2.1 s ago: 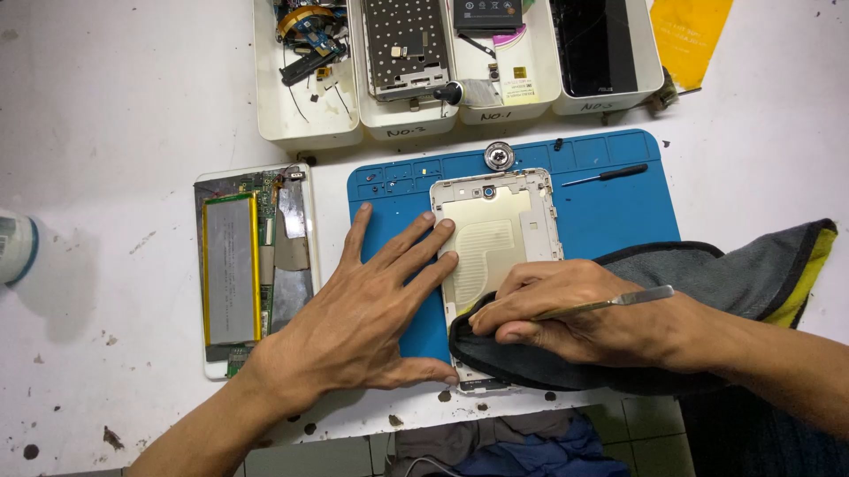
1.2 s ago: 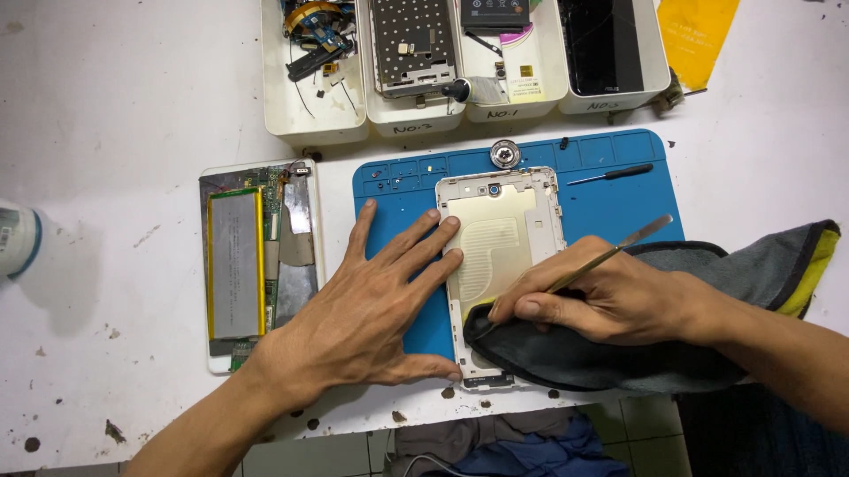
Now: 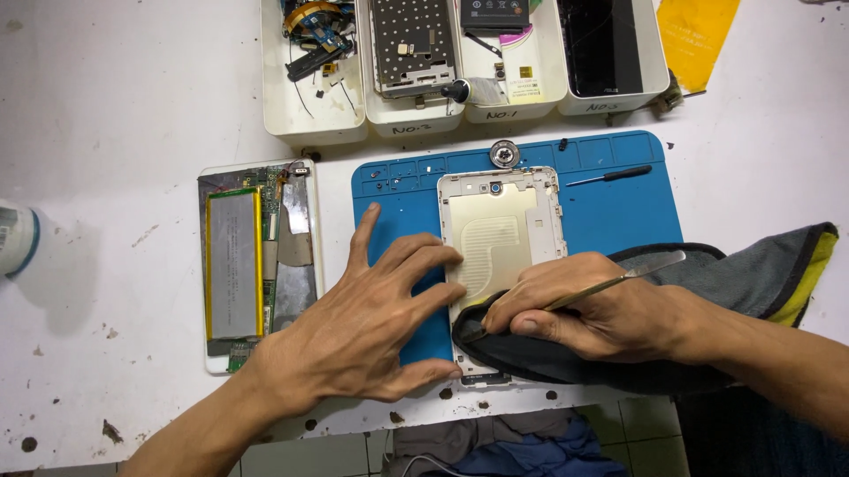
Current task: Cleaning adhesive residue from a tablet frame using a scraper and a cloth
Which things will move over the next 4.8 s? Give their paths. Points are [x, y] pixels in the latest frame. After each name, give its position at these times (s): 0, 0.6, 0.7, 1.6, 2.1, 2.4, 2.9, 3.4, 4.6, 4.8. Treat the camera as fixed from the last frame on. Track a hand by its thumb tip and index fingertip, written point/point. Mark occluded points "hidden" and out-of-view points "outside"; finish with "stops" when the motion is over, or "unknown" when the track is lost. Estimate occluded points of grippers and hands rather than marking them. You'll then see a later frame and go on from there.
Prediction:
metal scraper tool: [584, 293] [585, 299] [584, 299] [586, 312] [585, 326] [586, 329] [581, 343] [586, 342] [585, 337] [583, 332]
left hand: [460, 375]/[459, 295] [456, 325]/[450, 312] [457, 329]/[451, 309] [453, 335]/[461, 294] [446, 378]/[462, 270] [455, 384]/[459, 243] [455, 383]/[459, 242] [467, 372]/[464, 248] [479, 372]/[463, 248] [479, 373]/[464, 249]
right hand: [513, 328]/[489, 328] [512, 331]/[489, 332] [510, 334]/[487, 331] [510, 346]/[488, 335] [511, 355]/[483, 332] [509, 355]/[483, 336] [502, 361]/[480, 343] [504, 365]/[482, 345] [503, 362]/[485, 347] [505, 355]/[485, 345]

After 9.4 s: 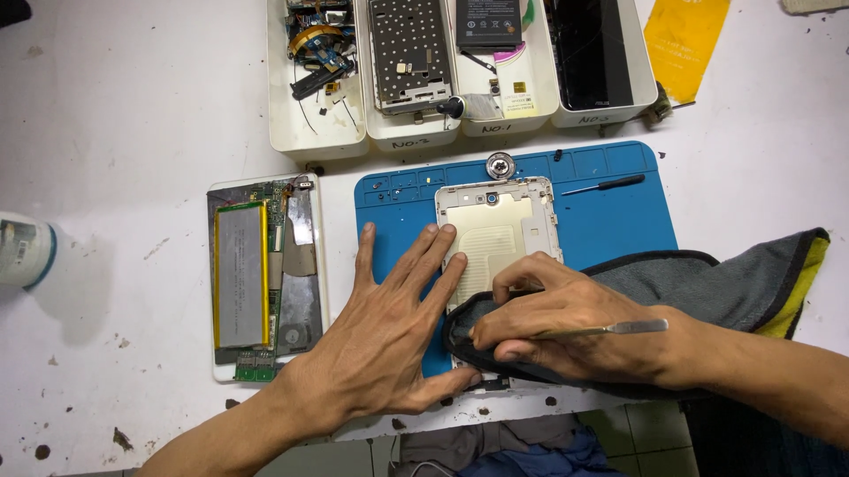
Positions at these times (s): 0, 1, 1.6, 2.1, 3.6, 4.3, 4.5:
metal scraper tool: [573, 331] [572, 327] [573, 328] [573, 339] [575, 332] [578, 353] [576, 341]

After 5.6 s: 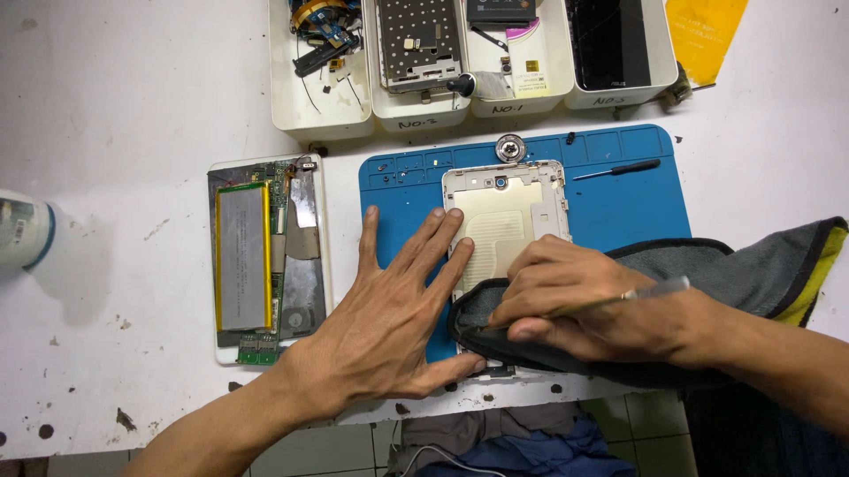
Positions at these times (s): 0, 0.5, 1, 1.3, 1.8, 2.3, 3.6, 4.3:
metal scraper tool: [586, 306] [585, 285] [589, 297] [597, 309] [592, 301] [587, 311] [576, 282] [581, 295]
left hand: [481, 364]/[471, 243] [462, 313]/[468, 286] [470, 320]/[471, 310] [442, 339]/[463, 252] [460, 364]/[459, 248] stops
right hand: [510, 335]/[499, 327] [519, 317]/[501, 313] [519, 323]/[487, 305] [522, 336]/[493, 326] [521, 332]/[495, 323] [521, 345]/[493, 338] [519, 314]/[497, 312] [518, 329]/[499, 325]

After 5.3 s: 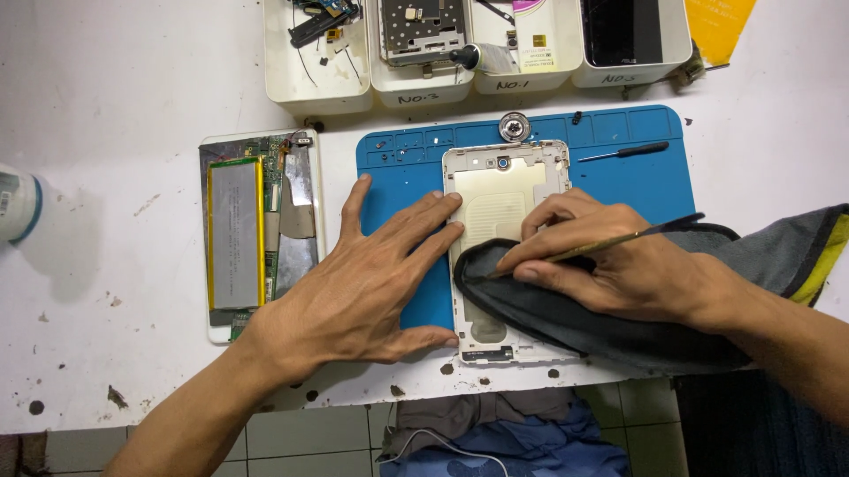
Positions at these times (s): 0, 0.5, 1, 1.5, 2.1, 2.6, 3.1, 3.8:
metal scraper tool: [592, 246] [597, 235] [588, 278] [585, 275] [583, 272] [588, 284] [588, 283] [591, 276]
left hand: [457, 345]/[461, 226] [456, 346]/[460, 227] [457, 347]/[461, 227] [459, 347]/[461, 227] [460, 346]/[461, 226] [455, 343]/[462, 222] [455, 341]/[459, 225] [444, 336]/[469, 256]
right hand: [519, 276]/[502, 263] [522, 264]/[501, 252] [521, 313]/[501, 305] [520, 308]/[499, 302] [516, 301]/[496, 294] [519, 321]/[499, 316] [523, 322]/[502, 315] [524, 315]/[502, 311]

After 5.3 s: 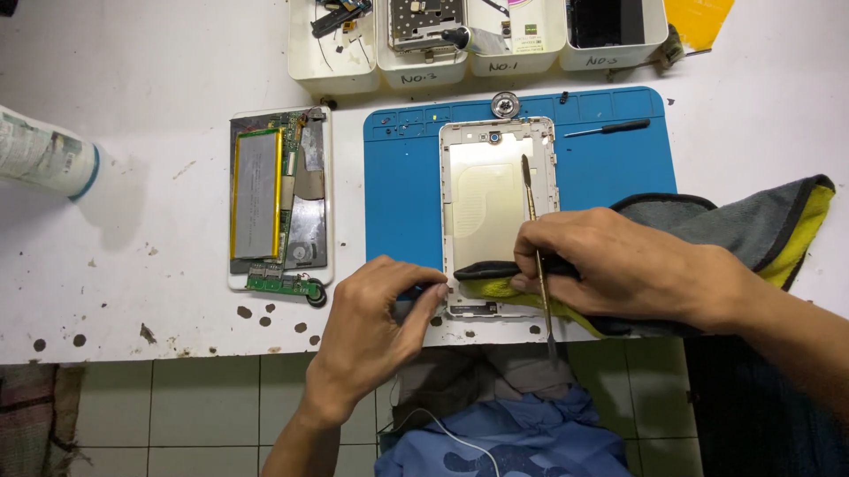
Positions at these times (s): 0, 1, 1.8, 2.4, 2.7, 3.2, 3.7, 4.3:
metal scraper tool: [537, 252] [570, 266] [577, 304] [578, 305] [586, 306] [577, 315] [578, 314] [586, 310]
gray and yellow cloth: [670, 258] [648, 255] [645, 251] [637, 245] stops
left hand: [444, 291]/[446, 280] [452, 298]/[448, 274] [462, 311]/[446, 263] [462, 310]/[447, 259] [463, 314]/[445, 262] [463, 311]/[438, 244] [459, 310]/[435, 237] [463, 309]/[445, 264]
right hand: [547, 279]/[529, 277] [517, 290]/[501, 290] [524, 308]/[502, 294] [521, 309]/[498, 300] [525, 305]/[505, 301] [518, 318]/[498, 303] [521, 316]/[500, 304] [528, 308]/[506, 304]

